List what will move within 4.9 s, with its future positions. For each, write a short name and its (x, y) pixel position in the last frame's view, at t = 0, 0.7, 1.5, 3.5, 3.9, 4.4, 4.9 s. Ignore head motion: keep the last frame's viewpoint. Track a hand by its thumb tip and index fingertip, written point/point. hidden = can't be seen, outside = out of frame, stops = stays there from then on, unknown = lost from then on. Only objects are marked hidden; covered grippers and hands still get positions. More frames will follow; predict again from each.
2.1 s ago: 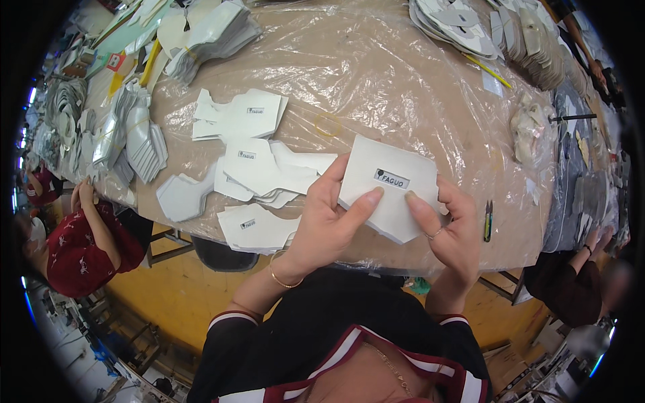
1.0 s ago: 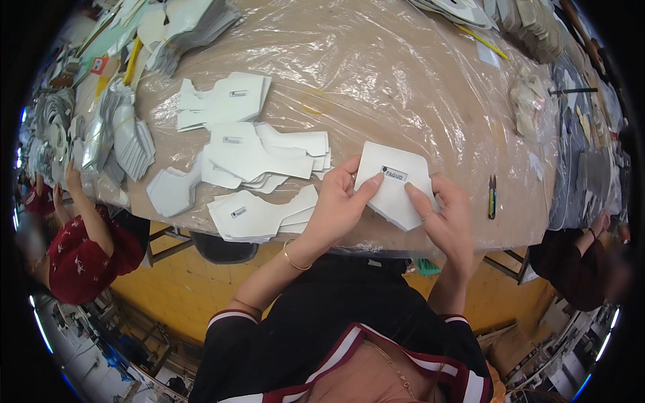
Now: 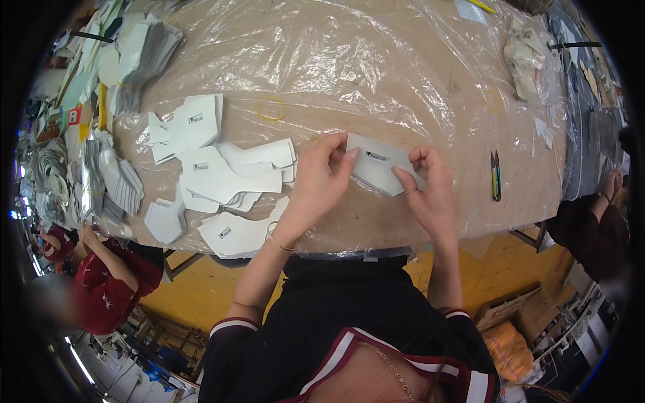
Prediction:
white shoe upper panel with cutout and fabric backing: (386, 171) (400, 185) (389, 187) (387, 182) (376, 165) (392, 190) (394, 204)
small white FAGUO label: (377, 157) hidden hidden hidden hidden (413, 179) (418, 187)
left hand: (354, 156)/(351, 135) (380, 220)/(398, 202) (376, 224)/(381, 209) (357, 190)/(367, 184) (396, 207)/(370, 198) (363, 185)/(353, 198) (327, 180)/(352, 197)
right hand: (396, 173)/(408, 156) (404, 229)/(404, 220) (395, 220)/(390, 211) (392, 204)/(400, 199) (389, 198)/(396, 202) (438, 187)/(425, 197) (455, 181)/(435, 186)

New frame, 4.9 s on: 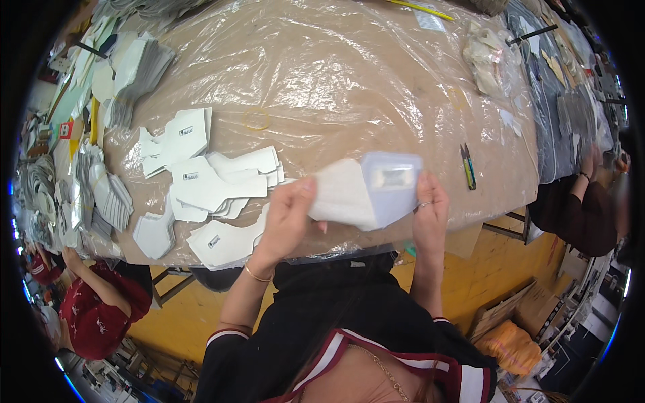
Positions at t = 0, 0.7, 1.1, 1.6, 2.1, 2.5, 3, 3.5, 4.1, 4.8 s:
white shoe upper panel with cutout and fabric backing: (373, 196) (371, 165) (370, 161) (374, 158) (372, 157) (373, 154) (371, 155) (374, 190) (357, 196) (356, 176)
small white FAGUO label: (393, 178) (396, 162) (393, 161) (393, 165) (384, 162) (384, 166) (382, 165) (403, 184) (357, 195) (360, 152)
left hand: (309, 175)/(334, 193) (369, 211)/(371, 194) (374, 213)/(385, 187) (373, 198)/(381, 183) (373, 196)/(379, 180) (368, 192)/(377, 179) (370, 193)/(379, 178) (253, 117)/(254, 109) (342, 180)/(358, 173) (315, 173)/(311, 163)
right hand: (428, 171)/(410, 179) (425, 189)/(412, 195) (406, 191)/(406, 200) (417, 191)/(401, 186) (391, 193)/(395, 198) (392, 195)/(392, 194) (389, 195)/(392, 197) (427, 200)/(416, 201) (352, 221)/(361, 213) (492, 221)/(490, 210)

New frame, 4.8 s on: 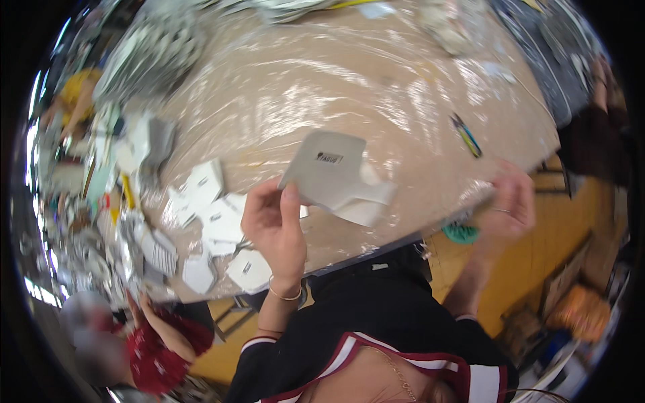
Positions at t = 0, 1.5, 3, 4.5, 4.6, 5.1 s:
white shoe upper panel with cutout and fabric backing: (333, 181) (373, 224) (313, 169) (324, 163) (324, 166) (337, 194)
small white FAGUO label: (330, 158) (363, 209) (317, 162) (334, 172) (334, 171) (329, 174)
left hand: (294, 189)/(290, 181) (344, 227)/(349, 210) (338, 210)/(322, 181) (329, 197)/(320, 180) (330, 195)/(319, 178) (307, 186)/(304, 171)
right hand: (504, 183)/(500, 172) (369, 193)/(371, 195) (341, 178)/(338, 175) (352, 193)/(350, 185) (353, 193)/(351, 186) (361, 187)/(360, 186)

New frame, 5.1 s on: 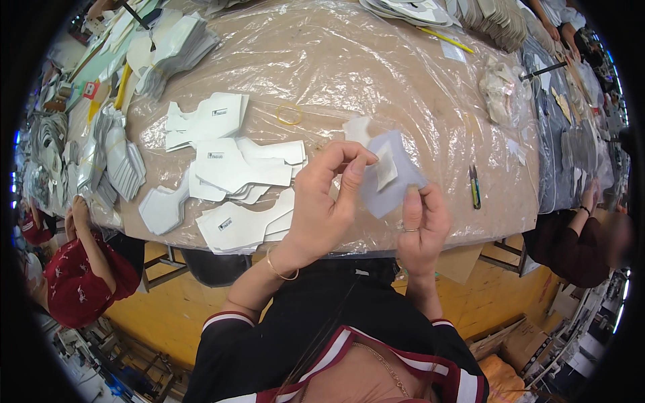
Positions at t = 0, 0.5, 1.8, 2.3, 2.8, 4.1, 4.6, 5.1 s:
white shoe upper panel with cutout and fabric backing: (381, 186) (392, 194) (474, 233) (423, 201) (408, 222) (399, 205) stops
small white FAGUO label: (386, 166) (371, 161) (396, 190) (393, 184) stops
left hand: (367, 167)/(366, 151) (355, 153)/(366, 155) (398, 235)/(400, 189) (396, 226)/(401, 211) (382, 211)/(386, 205) (373, 195)/(366, 188) stops
right hand: (410, 190)/(404, 189) (435, 188)/(421, 185) (500, 222)/(494, 236) (403, 223)/(410, 213) (423, 209)/(424, 199) (412, 196)/(414, 183) stops

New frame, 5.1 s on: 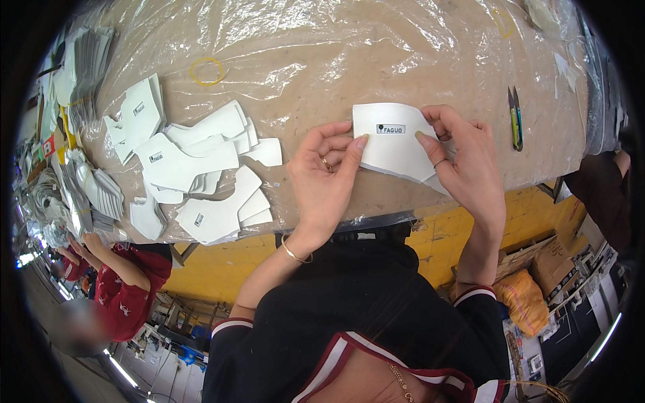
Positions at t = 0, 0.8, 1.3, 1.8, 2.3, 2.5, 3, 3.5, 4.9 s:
left hand: (362, 139)/(350, 125) (363, 137)/(348, 125) (364, 136)/(349, 128) (364, 135)/(354, 138) (366, 136)/(354, 140) (366, 137)/(354, 141) (367, 138)/(355, 140) (358, 147)/(370, 119) (353, 164)/(374, 141)
right hand: (427, 136)/(426, 117) (424, 136)/(423, 112) (429, 143)/(403, 121) (430, 146)/(403, 121) (430, 144)/(402, 121) (433, 144)/(403, 119) (429, 144)/(404, 123) (430, 145)/(402, 121) (420, 151)/(400, 122)

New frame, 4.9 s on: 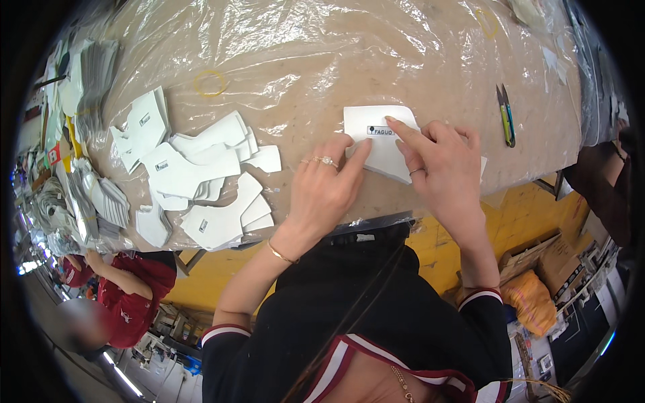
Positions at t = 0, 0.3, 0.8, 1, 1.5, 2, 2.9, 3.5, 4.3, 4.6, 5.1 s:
white shoe upper panel with cutout and fabric backing: (390, 152) (391, 148) (397, 151) (397, 151) (399, 150) (391, 149) (394, 144) (391, 142) (367, 98) (370, 92) (371, 91)
small white FAGUO label: (381, 131) (381, 131) (381, 131) (381, 131) (381, 131) (381, 131) (381, 131) (357, 149) (332, 67) stops
left hand: (349, 164)/(369, 141) (354, 164)/(366, 136) (356, 158)/(369, 131) (355, 158)/(370, 131) (351, 152)/(355, 122) (343, 154)/(359, 121) (359, 162)/(376, 138) (294, 163)/(312, 127) (313, 74)/(295, 42) (378, 185)/(383, 169) (379, 189)/(387, 168)
right hand: (413, 148)/(393, 122) (404, 140)/(397, 116) (374, 109)/(390, 100) (372, 108)/(390, 102) (389, 107)/(398, 92) (404, 147)/(401, 118) (409, 143)/(419, 123) (399, 198)/(407, 184) (417, 182)/(431, 147) (420, 167)/(417, 154) (414, 142)/(415, 135)

